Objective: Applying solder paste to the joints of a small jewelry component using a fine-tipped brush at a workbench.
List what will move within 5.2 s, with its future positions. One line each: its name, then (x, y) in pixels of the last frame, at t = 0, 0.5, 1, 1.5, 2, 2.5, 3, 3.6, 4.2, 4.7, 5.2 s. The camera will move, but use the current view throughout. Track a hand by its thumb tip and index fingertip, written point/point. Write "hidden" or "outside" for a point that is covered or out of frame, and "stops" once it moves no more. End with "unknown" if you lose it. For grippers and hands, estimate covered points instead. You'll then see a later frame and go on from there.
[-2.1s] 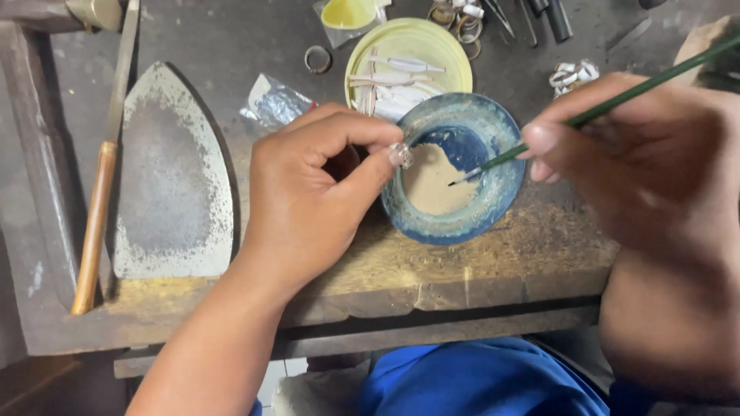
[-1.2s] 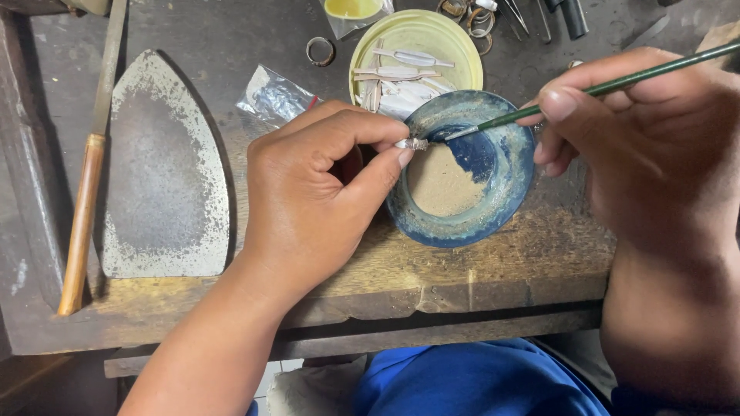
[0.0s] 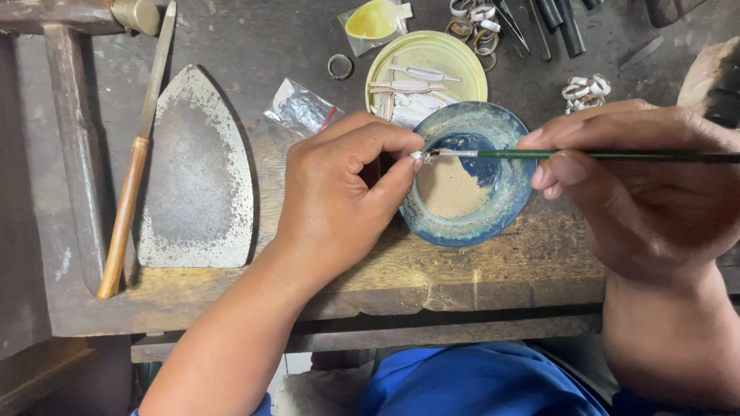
green fine-tipped brush: (601, 155) (612, 122) (590, 108) (613, 119) (603, 154) (603, 158) (614, 128) (594, 109) (605, 147) (595, 167) (594, 177)
right hand: (553, 149)/(551, 163) (566, 115)/(550, 145) (538, 109)/(539, 113) (571, 116)/(547, 131) (558, 150)/(557, 174) (563, 157)/(575, 150) (583, 122)/(565, 129) (542, 106)/(542, 115) (586, 147)/(573, 136) (555, 167)/(554, 158) (555, 177)/(556, 157)

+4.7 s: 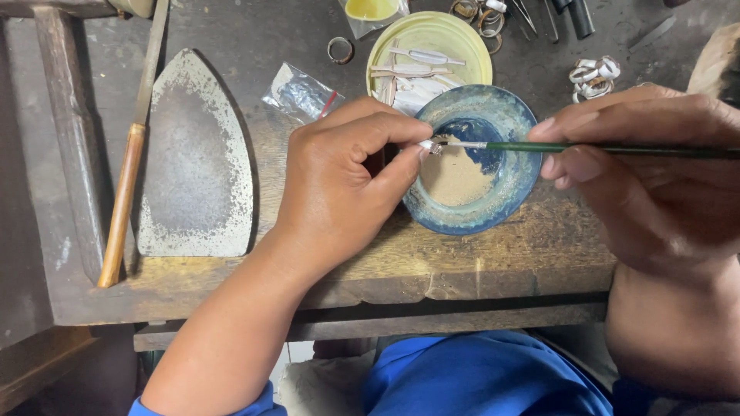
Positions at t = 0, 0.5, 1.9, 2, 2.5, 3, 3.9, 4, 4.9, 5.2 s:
green fine-tipped brush: (607, 149) (606, 160) (616, 104) (622, 129) (601, 170) (603, 170) (605, 172) (606, 174) (607, 177) (609, 183)
left hand: (416, 142)/(430, 133) (417, 144)/(429, 135) (421, 148)/(428, 158) (424, 150)/(427, 159) (434, 155)/(428, 164) (435, 152)/(427, 166) (433, 151)/(431, 159) (435, 151)/(432, 158) (431, 148)/(432, 144) (429, 147)/(433, 145)
right hand: (565, 150)/(564, 141) (565, 160)/(567, 139) (580, 99)/(567, 105) (604, 130)/(593, 113) (560, 157)/(577, 144) (569, 157)/(580, 148) (569, 156)/(579, 146) (573, 157)/(577, 151) (570, 162)/(577, 154) (579, 171)/(579, 157)

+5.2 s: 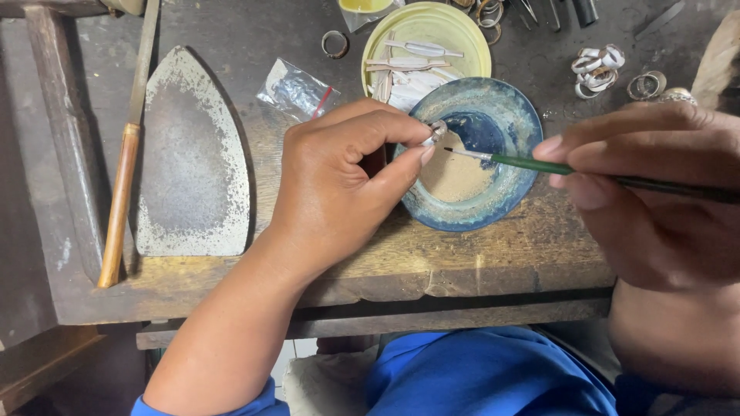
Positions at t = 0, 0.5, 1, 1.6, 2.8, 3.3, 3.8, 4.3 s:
green fine-tipped brush: (610, 178) (613, 169) (639, 148) (669, 142) (659, 158) (520, 169) (499, 173) (503, 172)
small silver ring: (435, 133) (437, 137) (435, 143) (438, 149) (433, 155) (448, 162) (450, 168) (453, 169)
left hand: (424, 143)/(428, 141) (421, 144)/(431, 136) (425, 150)/(429, 136) (432, 162)/(431, 148) (431, 157)/(432, 145) (442, 172)/(443, 154) (444, 177)/(448, 165) (449, 179)/(453, 169)
right hand: (579, 166)/(579, 152) (580, 158)/(593, 145) (677, 152)/(655, 130) outside/(692, 119) (716, 150)/(629, 143) (485, 163)/(489, 146) (476, 175)/(478, 158) (475, 173)/(481, 157)

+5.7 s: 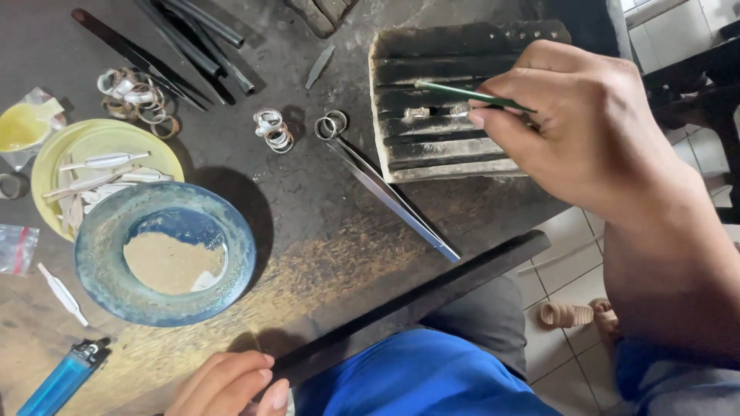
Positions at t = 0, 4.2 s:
green fine-tipped brush: (476, 96) (409, 343)
small silver ring: (460, 111) (438, 122)
left hand: (285, 370)/(274, 383) outside
right hand: (477, 109)/(486, 96) (433, 299)/(406, 275)

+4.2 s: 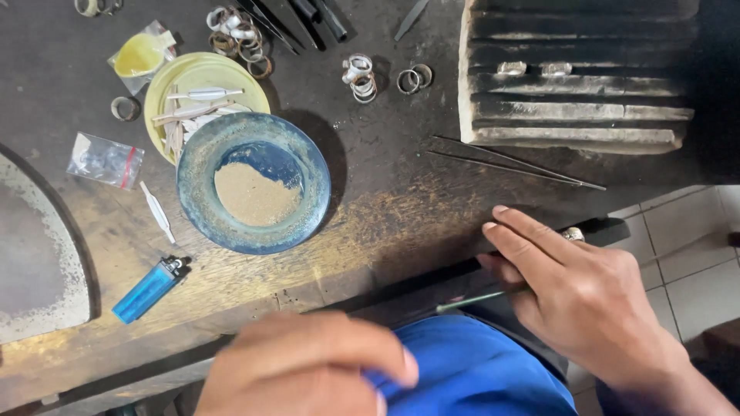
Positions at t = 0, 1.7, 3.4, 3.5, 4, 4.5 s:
green fine-tipped brush: (486, 297) (452, 189) (387, 132) (356, 123) (283, 77) (287, 78)
small silver ring: (408, 81) (118, 222) (133, 203) (125, 199) (98, 188) (30, 164)
left hand: (374, 410)/(378, 414) (181, 188)/(180, 181) (191, 195)/(187, 184) (189, 194)/(183, 186) (169, 183)/(163, 177) (114, 161)/(100, 146)
right hand: (515, 258)/(492, 229) (425, 115)/(396, 78) (331, 149)/(348, 166) (345, 110)/(358, 104) (253, 77)/(273, 82) (259, 91)/(269, 87)

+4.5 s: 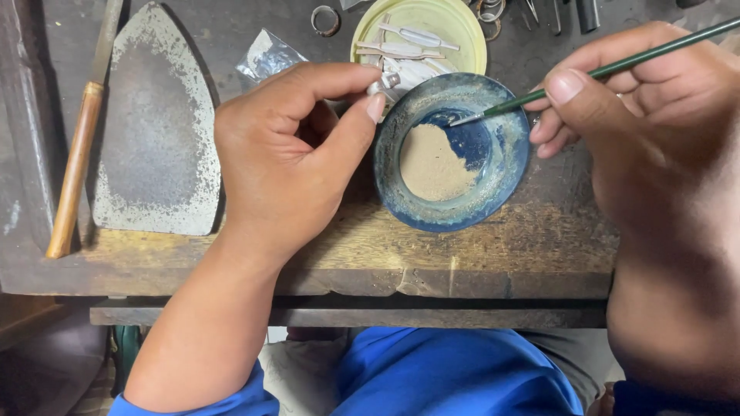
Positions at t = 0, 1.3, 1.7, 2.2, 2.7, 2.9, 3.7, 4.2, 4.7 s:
green fine-tipped brush: (601, 73) (626, 96) (615, 132) (606, 142) (599, 150) (593, 152) (589, 162) (585, 166) (599, 86)
small silver ring: (384, 84) (412, 133) (425, 129) (428, 132) (428, 130) (426, 129) (426, 134) (425, 135) (411, 118)
left hand: (373, 98)/(374, 76) (408, 127)/(417, 110) (414, 135)/(421, 120) (414, 133)/(422, 122) (417, 137)/(423, 128) (422, 140)/(421, 133) (427, 145)/(422, 143) (428, 148)/(423, 146) (407, 128)/(407, 124)
right hand: (552, 75)/(556, 73) (603, 102)/(592, 83) (597, 140)/(607, 102) (576, 149)/(592, 116) (575, 151)/(578, 129) (567, 149)/(574, 135) (566, 156)/(567, 146) (550, 158)/(549, 147) (569, 91)/(556, 92)

